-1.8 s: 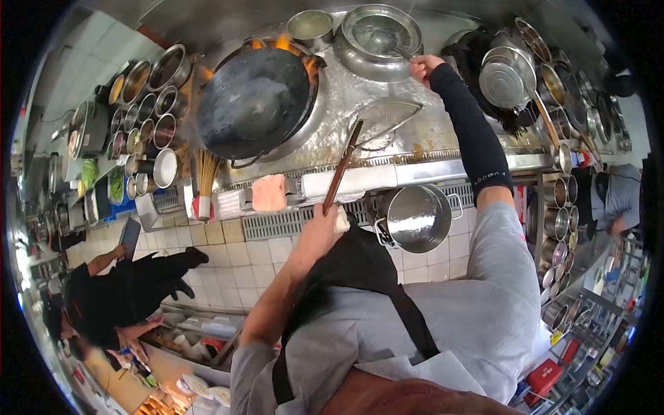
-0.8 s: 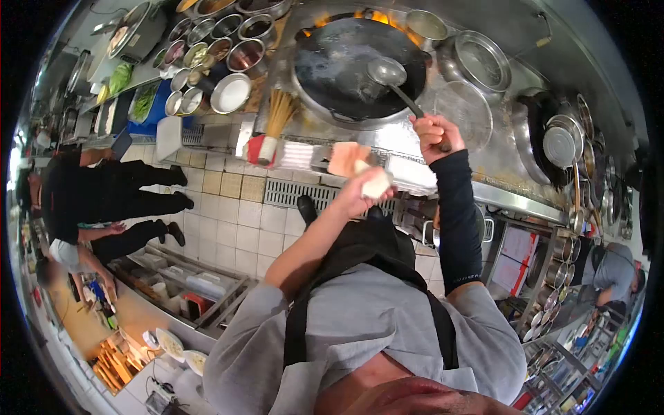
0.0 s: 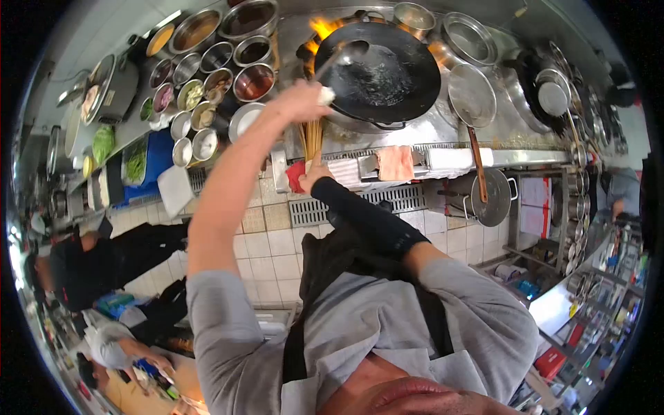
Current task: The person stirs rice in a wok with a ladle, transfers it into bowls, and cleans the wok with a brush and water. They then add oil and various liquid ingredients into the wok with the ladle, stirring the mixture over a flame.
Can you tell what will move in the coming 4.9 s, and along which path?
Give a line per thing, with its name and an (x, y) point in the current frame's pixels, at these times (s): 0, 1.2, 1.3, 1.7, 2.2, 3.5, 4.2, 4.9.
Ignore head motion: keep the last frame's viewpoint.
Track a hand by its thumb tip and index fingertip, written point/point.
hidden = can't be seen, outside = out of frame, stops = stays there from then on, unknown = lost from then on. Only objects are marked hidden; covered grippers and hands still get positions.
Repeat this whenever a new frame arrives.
long-handled steel ladle: (331, 63) (401, 88) (403, 83) (400, 84) (327, 125) (489, 123) (472, 122) (472, 122)
bamboo wok brush: (312, 145) (386, 65) (380, 51) (397, 71) (375, 86) (511, 128) (355, 76) (361, 57)
small white cloth: (326, 96) (369, 111) (373, 108) (370, 114) (301, 193) (469, 165) (390, 135) (365, 159)
left hand: (330, 108)/(316, 91) (354, 101)/(379, 108) (356, 98)/(381, 106) (368, 112)/(370, 120) (308, 204)/(299, 188) (477, 175)/(464, 158) (383, 122)/(390, 125) (366, 148)/(368, 151)
right hand: (305, 178)/(321, 153) (410, 66)/(406, 63) (406, 66)/(401, 60) (423, 65)/(418, 60) (407, 86)/(405, 77) (519, 154)/(522, 145) (379, 75)/(378, 71) (381, 76)/(383, 71)

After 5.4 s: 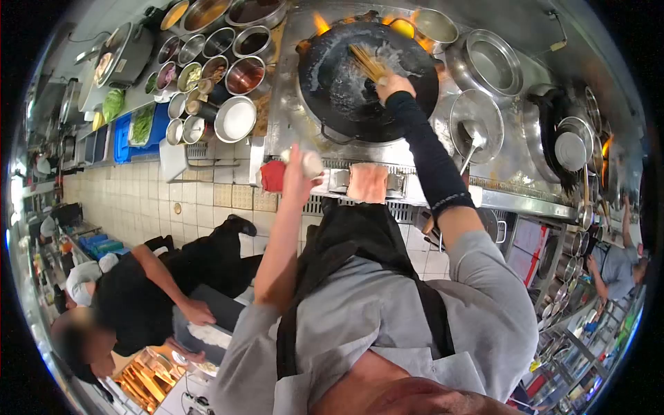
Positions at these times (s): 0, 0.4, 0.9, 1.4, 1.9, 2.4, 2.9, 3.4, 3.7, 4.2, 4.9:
black wok: (367, 81) (367, 80) (370, 79) (370, 79) (370, 79) (370, 79) (370, 79) (370, 79) (370, 79) (375, 92) (372, 134)
bamboo wok brush: (369, 65) (401, 57) (379, 59) (330, 58) (353, 120) (351, 93) (361, 106) (334, 109) (470, 88) (444, 177) (438, 206)
small white cloth: (308, 164) (322, 130) (311, 172) (266, 200) (257, 198) (238, 200) (250, 210) (281, 190) (328, 150) (354, 152) (341, 201)
left hand: (298, 145)/(314, 154) (340, 129)/(337, 132) (319, 165)/(322, 171) (273, 194)/(277, 195) (263, 194)/(267, 195) (245, 195)/(248, 195) (257, 204)/(260, 203) (283, 179)/(289, 175) (328, 131)/(335, 145) (366, 153)/(364, 153) (351, 199)/(352, 200)
right hand: (383, 86)/(387, 79) (413, 86)/(411, 77) (386, 86)/(390, 79) (338, 83)/(348, 75) (370, 144)/(372, 125) (367, 113)/(371, 100) (378, 121)/(381, 107) (348, 133)/(352, 120) (480, 119)/(485, 108) (442, 203)/(450, 195) (434, 226)/(438, 215)

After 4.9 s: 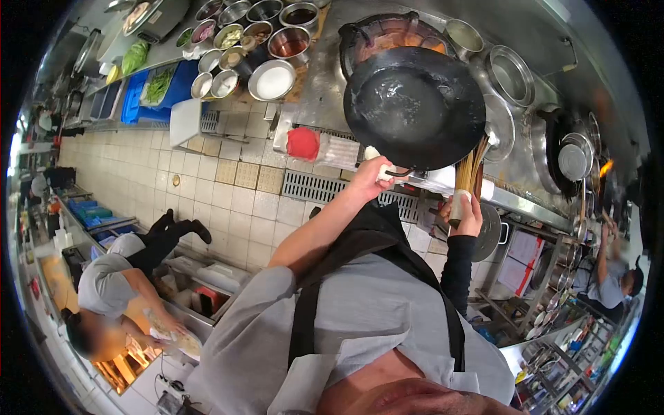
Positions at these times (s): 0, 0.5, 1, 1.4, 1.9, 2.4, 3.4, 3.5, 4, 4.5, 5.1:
black wok: (414, 108) (403, 105) (399, 102) (396, 97) (386, 93) (387, 81) (410, 59) (410, 59) (417, 57) (417, 60) (416, 63)
bamboo wok brush: (468, 178) (460, 178) (459, 170) (457, 163) (438, 163) (465, 185) (433, 105) (417, 90) (388, 48) (378, 72) (447, 49)
small white cloth: (379, 164) (362, 165) (354, 164) (349, 162) (342, 174) (358, 152) (391, 141) (404, 139) (419, 130) stops
left hand: (389, 162)/(389, 165) (371, 162)/(376, 167) (361, 158)/(372, 166) (356, 157)/(370, 166) (350, 167)/(361, 177) (365, 148)/(373, 152) (400, 146)/(390, 131) (410, 147)/(402, 124) (418, 136)/(415, 114) stops
right hand: (465, 195)/(466, 189) (453, 196)/(460, 188) (448, 196)/(459, 186) (443, 194)/(459, 184) (422, 212)/(447, 196) (449, 222)/(467, 212) (436, 153)/(454, 138) (431, 133)/(444, 112) (398, 69)/(404, 68) (407, 86)/(405, 79) (437, 73)/(446, 63)

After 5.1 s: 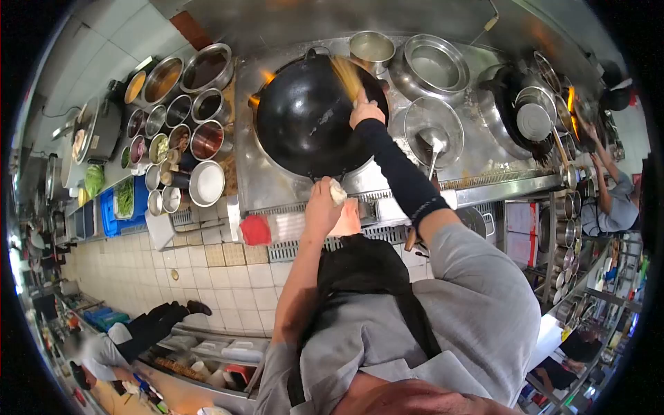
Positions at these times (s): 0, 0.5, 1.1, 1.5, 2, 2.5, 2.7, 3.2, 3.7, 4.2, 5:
long-handled steel ladle: (433, 166) (433, 166) (433, 166) (433, 166) (433, 166) (433, 166) (433, 166) (440, 157) (444, 79) (445, 56) (371, 16)
bamboo wok brush: (349, 81) (348, 68) (306, 131) (332, 81) (323, 94) (255, 193) (255, 199) stops
small white cloth: (337, 192) (333, 193) (333, 194) (331, 199) (296, 231) (219, 251) (223, 246) (288, 214) (340, 189) (319, 237) (280, 252)
left hand: (340, 200)/(329, 179) (339, 202)/(325, 180) (335, 200)/(323, 180) (333, 207)/(322, 184) (299, 239)/(292, 219) (227, 253)/(229, 248) (232, 247)/(233, 241) (299, 223)/(290, 209) (350, 196)/(335, 181) (334, 240)/(318, 232) (287, 254)/(271, 245)
right hand: (344, 116)/(351, 100) (345, 108)/(353, 88) (335, 145)/(332, 136) (342, 101)/(343, 84) (333, 140)/(341, 114) (252, 229)/(263, 208) (269, 230)/(276, 223) (415, 200)/(414, 206) (457, 84)/(455, 88) (441, 77)/(446, 77) (383, 26)/(385, 31)

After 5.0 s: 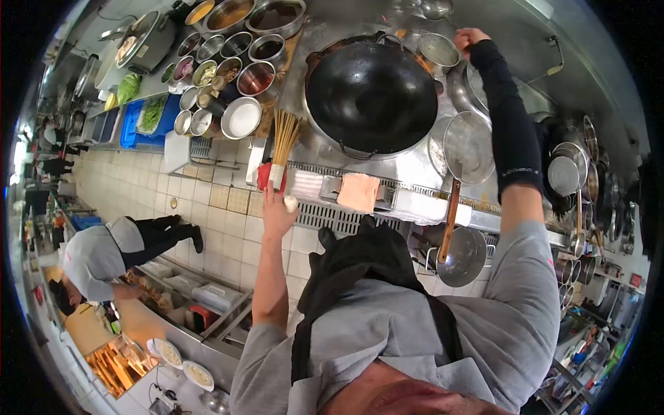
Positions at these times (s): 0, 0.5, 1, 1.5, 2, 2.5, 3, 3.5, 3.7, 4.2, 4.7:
long-handled steel ladle: (448, 22) (517, 110) (525, 95) (519, 121) (560, 143) (551, 146) (527, 134) (578, 198) (570, 203) (526, 128) (526, 134)
mesh strainer with wooden handle: (464, 163) (464, 163) (464, 163) (464, 163) (464, 163) (462, 162) (459, 158) (513, 135) (502, 118) (464, 154) (479, 160)
small white cloth: (290, 203) (292, 202) (284, 242) (289, 267) (441, 234) (450, 224) (441, 223) (499, 175) (486, 175) (435, 229) (445, 227)
left hand: (296, 207)/(284, 194) (299, 209)/(288, 193) (300, 243)/(289, 243) (305, 271)/(295, 271) (445, 225)/(448, 233) (458, 219)/(454, 223) (451, 227)/(443, 225) (504, 188)/(497, 176) (493, 190)/(486, 177) (439, 237)/(433, 216) (437, 235)/(441, 217)
right hand: (457, 33)/(458, 38) (501, 127)/(504, 129) (515, 105)/(517, 110) (516, 123)/(509, 122) (555, 138)/(553, 141) (536, 157)/(538, 161) (531, 150)/(523, 147) (553, 217)/(562, 213) (543, 228)/(538, 214) (515, 150)/(517, 152) (532, 161)/(525, 159)

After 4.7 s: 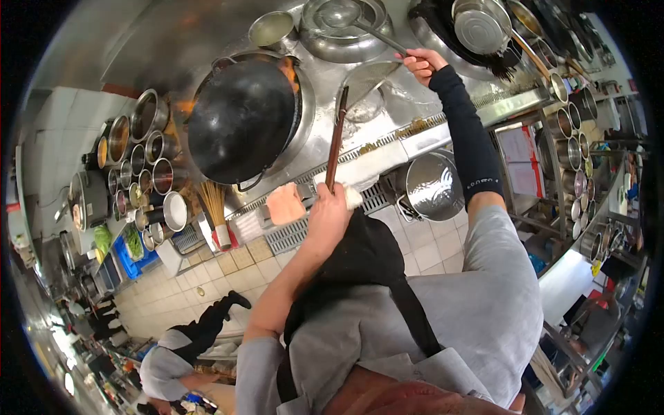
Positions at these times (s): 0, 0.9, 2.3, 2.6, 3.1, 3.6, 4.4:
black wok: (241, 121) (241, 121) (235, 129) (233, 137) (225, 148) (223, 159) (223, 159)
long-handled steel ladle: (373, 32) (447, 120) (412, 123) (399, 147) (364, 173) (345, 180) (345, 180)
mesh strainer with wooden handle: (356, 96) (337, 89) (331, 128) stops
small white cloth: (348, 195) (343, 186) (250, 184) (252, 187) (249, 188) (316, 254) (326, 247)
left hand: (346, 208)/(335, 190) (347, 194)/(331, 178) (247, 174)/(252, 178) (251, 182)/(253, 183) (240, 178)/(250, 183) (315, 258)/(304, 248) (331, 260)/(328, 247)
right hand: (410, 49)/(400, 55) (461, 176)/(465, 159) (389, 181)/(390, 175) (373, 204)/(379, 198) (343, 226)/(351, 215) (332, 275)/(334, 267) (361, 302)/(356, 301)

